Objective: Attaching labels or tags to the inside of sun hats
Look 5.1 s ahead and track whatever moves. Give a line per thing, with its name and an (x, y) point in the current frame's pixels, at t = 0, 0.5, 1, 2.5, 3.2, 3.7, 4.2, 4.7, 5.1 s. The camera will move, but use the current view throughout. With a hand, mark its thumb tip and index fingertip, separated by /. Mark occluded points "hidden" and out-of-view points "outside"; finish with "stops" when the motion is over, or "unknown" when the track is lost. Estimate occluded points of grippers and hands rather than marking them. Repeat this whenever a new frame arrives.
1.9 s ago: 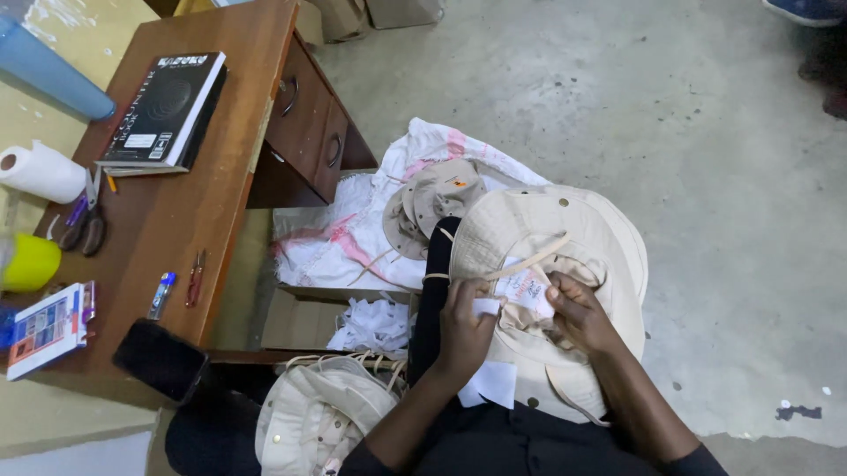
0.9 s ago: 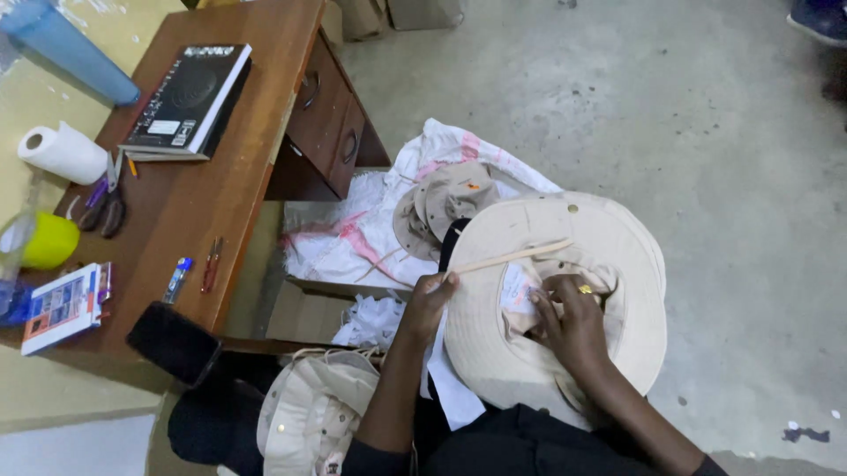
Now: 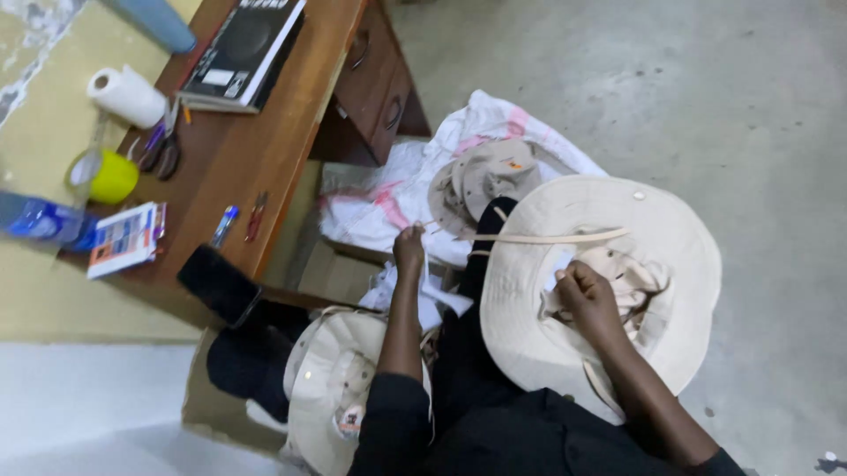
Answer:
large white backing sheet: (434, 288) (400, 285) hidden hidden hidden hidden hidden hidden hidden
red thread snips: (255, 217) (255, 217) (255, 217) (538, 294) (536, 292) (535, 296) (541, 289) (541, 288) (536, 280)
left hand: (416, 221)/(424, 231) (348, 272)/(348, 270) (299, 213)/(288, 200) (538, 310)/(523, 285) (540, 307)/(524, 279) (534, 313)/(523, 285) (540, 302)/(529, 276) (543, 299)/(531, 274) (537, 289)/(525, 269)

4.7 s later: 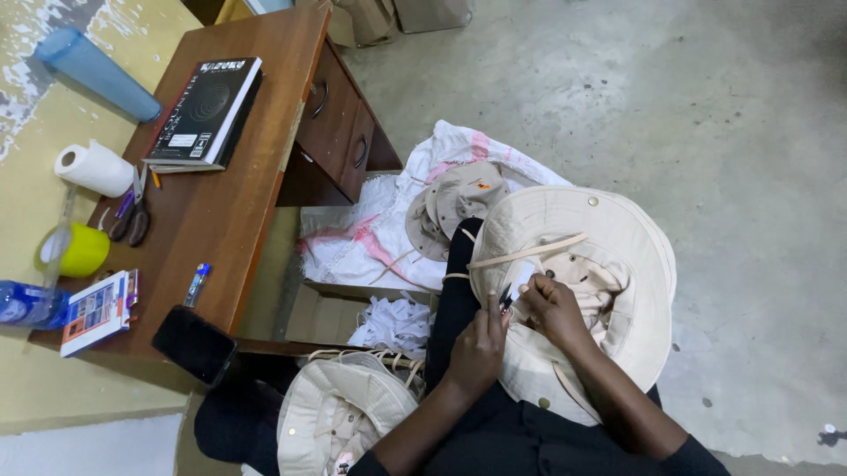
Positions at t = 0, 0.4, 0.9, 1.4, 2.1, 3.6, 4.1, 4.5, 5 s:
red thread snips: (504, 304) (498, 298) (506, 298) (507, 300) (508, 300) (506, 288) (484, 285) (469, 283) (441, 277)
small white label strip: (521, 275) (520, 278) (522, 277) (522, 278) (523, 279) (523, 291) (521, 297) (526, 304) (642, 276)
left hand: (510, 315)/(495, 292) (503, 306)/(488, 288) (513, 310)/(498, 287) (514, 309)/(499, 287) (518, 302)/(506, 279) (512, 297)/(499, 271) (512, 284)/(480, 258) (493, 285)/(487, 279) (454, 278)/(455, 272)
right hand: (520, 286)/(537, 305) (523, 289)/(525, 303) (519, 287)/(531, 304) (522, 287)/(525, 302) (522, 292)/(523, 303) (524, 295)/(526, 303) (522, 306)/(528, 315) (529, 303)/(533, 314) (643, 281)/(642, 300)

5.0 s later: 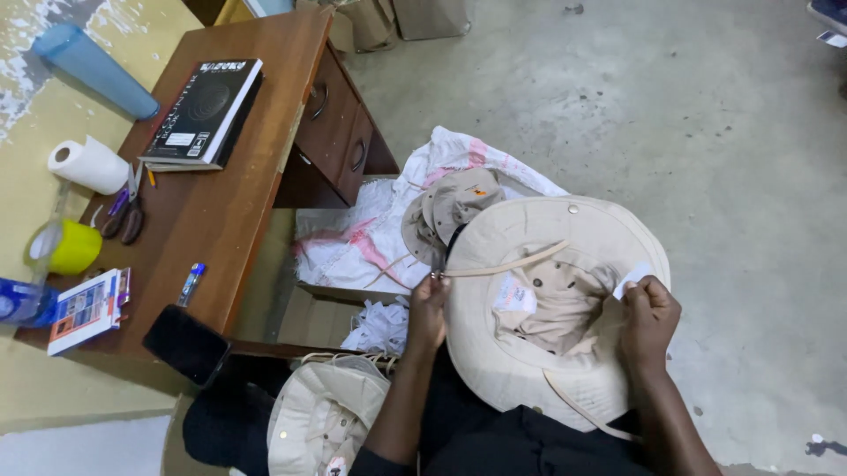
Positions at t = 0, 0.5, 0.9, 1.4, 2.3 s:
beige sun hat with chin cord: (556, 311) (323, 379) (346, 425) (324, 414) (324, 414)
red thread snips: (435, 278) (416, 344) (402, 390) (458, 313) (450, 296)
small white label strip: (631, 279) (561, 286) (556, 298) (471, 327) hidden
beige sun hat with eyelets: hidden (570, 274) (570, 274) (570, 274) (551, 284)
left hand: (448, 280)/(450, 273) (308, 422)/(320, 390) (400, 396)/(404, 410) (480, 320)/(471, 321) (461, 298)/(463, 306)
right hand: (632, 284)/(631, 302) (563, 288)/(564, 301) (561, 303)/(555, 311) (476, 339)/(473, 341) (522, 372)/(523, 365)

